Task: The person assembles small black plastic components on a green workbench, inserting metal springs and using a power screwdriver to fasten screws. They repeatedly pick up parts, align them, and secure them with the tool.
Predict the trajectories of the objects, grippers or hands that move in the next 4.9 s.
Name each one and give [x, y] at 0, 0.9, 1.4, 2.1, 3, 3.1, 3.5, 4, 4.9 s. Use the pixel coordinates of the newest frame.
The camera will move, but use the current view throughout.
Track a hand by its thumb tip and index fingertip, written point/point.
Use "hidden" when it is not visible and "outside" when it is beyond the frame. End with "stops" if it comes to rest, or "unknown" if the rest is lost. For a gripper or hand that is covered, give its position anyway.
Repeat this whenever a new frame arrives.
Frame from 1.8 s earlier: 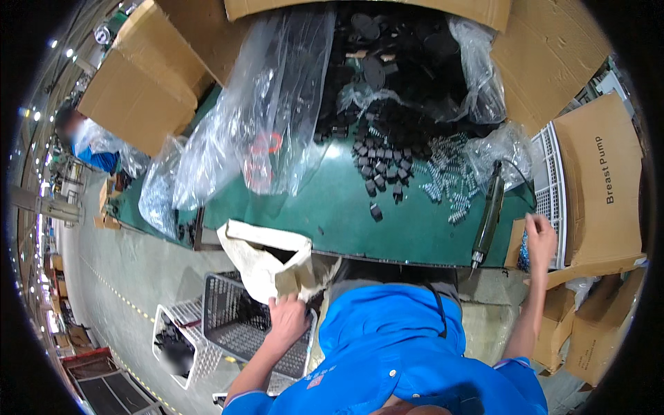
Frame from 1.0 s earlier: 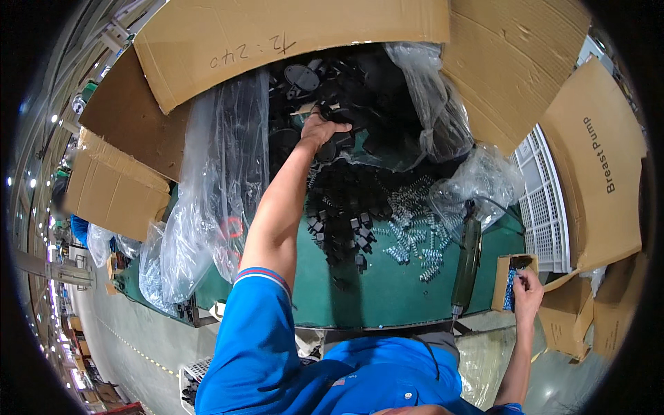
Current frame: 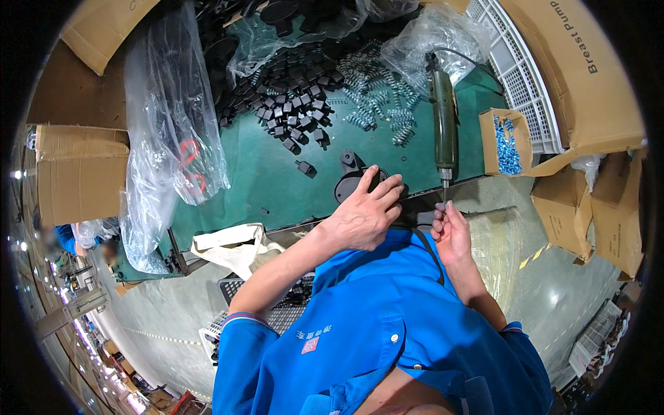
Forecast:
black plastic holder with oval base: [356, 186] [359, 190] [365, 191] [365, 191] [380, 190] [383, 190] [385, 190] [378, 191] [368, 226]
small black plastic cap: [306, 168] [306, 168] [306, 168] [319, 168] [385, 162] [384, 161] [390, 151] [377, 157] [383, 188]
metal coil spring: hidden hidden [337, 98] [372, 157] [373, 162] [375, 161] [377, 159] hidden hidden
left hand: [382, 230]/[394, 208] [347, 201]/[331, 164] [327, 200]/[312, 175] [324, 178]/[320, 164] [369, 184]/[350, 161] [373, 184]/[355, 162] [374, 184]/[361, 162] [373, 181]/[359, 161] [352, 193]/[370, 188]
right hand: [451, 201]/[439, 205] [454, 200]/[446, 201] [340, 100]/[340, 93] [377, 159]/[371, 148] [388, 171]/[390, 159] [386, 168]/[389, 158] [387, 157]/[393, 151] [376, 163]/[381, 151] [374, 198]/[376, 185]

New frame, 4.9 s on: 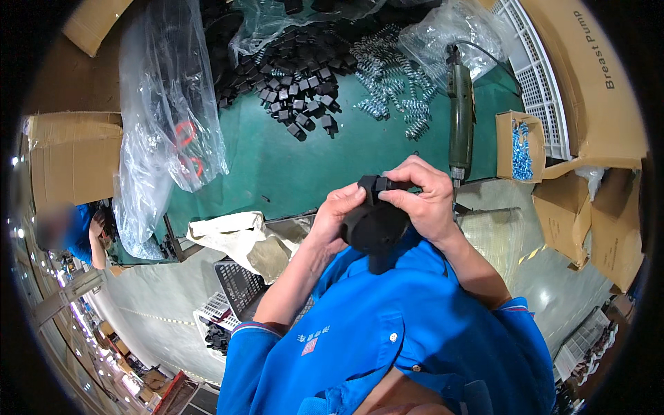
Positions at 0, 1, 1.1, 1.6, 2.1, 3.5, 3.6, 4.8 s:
black plastic holder with oval base: [375, 221] [376, 167] [376, 166] [355, 175] [356, 170] [362, 174] [362, 174] hidden
small black plastic cap: [395, 185] [399, 169] [396, 165] [396, 161] [396, 157] [401, 159] [401, 159] hidden
small blue screw: hidden hidden hidden hidden [458, 210] [394, 153] [395, 153] hidden
dark green power screwdriver: [460, 116] [460, 116] [460, 116] [460, 116] [474, 118] [482, 111] [482, 111] [471, 111]
left hand: [360, 186]/[379, 181] [381, 175]/[380, 143] [385, 173]/[383, 143] [384, 175]/[377, 155] [388, 170]/[387, 142] [395, 170]/[390, 147] [395, 171]/[390, 147] [329, 236]/[321, 210]
right hand: [383, 194]/[388, 180] [397, 173]/[395, 161] [400, 167]/[395, 156] [428, 156]/[434, 138] [463, 126]/[464, 115] [427, 125]/[447, 81] [426, 125]/[447, 81] [466, 137]/[484, 108]

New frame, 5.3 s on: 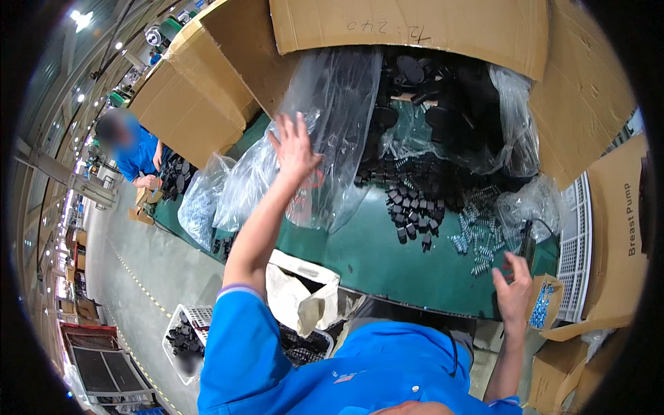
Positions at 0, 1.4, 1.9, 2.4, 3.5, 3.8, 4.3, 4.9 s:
large clear plastic bag: [309, 145] [271, 138] [261, 138] [390, 104] [429, 118] [409, 131] [431, 100] [431, 100]
red-handled scissors: [309, 189] [378, 209] [390, 220] [296, 215] stops
large cardboard box marked 240: [410, 41] [410, 41] [410, 41] [410, 41] [410, 41] [334, 49] [360, 31] [368, 28]
black plastic holder with oval base: hidden hidden hidden hidden [292, 115] [292, 115] [292, 115] [313, 120]
left hand: [318, 154]/[295, 114] [258, 89]/[259, 82] [248, 99]/[249, 97] [423, 70]/[415, 61] [383, 135]/[378, 134] [286, 144]/[262, 136] [286, 135]/[274, 134] [336, 118]/[330, 102]
right hand: [496, 274]/[507, 254] [376, 211]/[373, 183] [396, 212]/[382, 196] [297, 209]/[295, 204] [312, 130]/[314, 104] [277, 120]/[299, 75] [310, 88]/[306, 73] [313, 82]/[305, 72]

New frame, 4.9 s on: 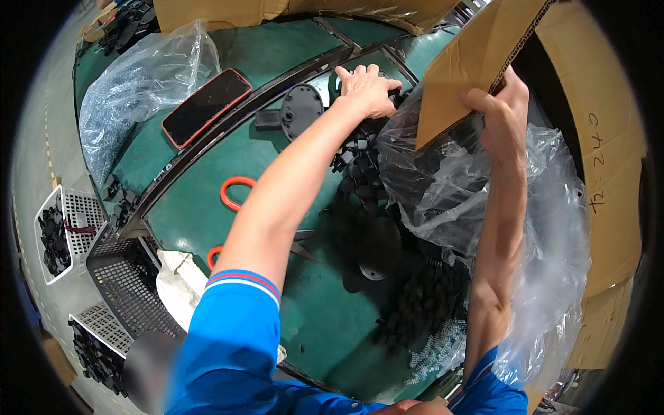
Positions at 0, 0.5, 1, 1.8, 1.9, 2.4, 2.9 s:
large clear plastic bag: [508, 218] [508, 218] [508, 218] [508, 218] [508, 218] [458, 254] [443, 163]
large cardboard box marked 240: [576, 145] [579, 143] [570, 149] [547, 159] [548, 166] [558, 191] [558, 191]
black plastic holder with oval base: [301, 112] [301, 112] [301, 112] [413, 235] [417, 249] [388, 261] hidden
black plastic holder with oval base: [363, 88] [379, 142] hidden hidden hidden hidden hidden
bunch of small black plastic caps: [358, 154] [322, 175] [351, 214] [388, 213] [390, 221] hidden hidden
left hand: [390, 114]/[398, 87] [386, 180]/[391, 155] [355, 168]/[348, 162] [417, 236]/[414, 202] [414, 243]/[420, 210] [358, 224]/[355, 196] [477, 311]/[501, 299]
right hand: [468, 90]/[468, 62] [471, 71]/[471, 34] [440, 68]/[456, 36] [353, 61]/[432, 39] [341, 69]/[418, 44] [470, 328]/[468, 304] [390, 170]/[383, 137]

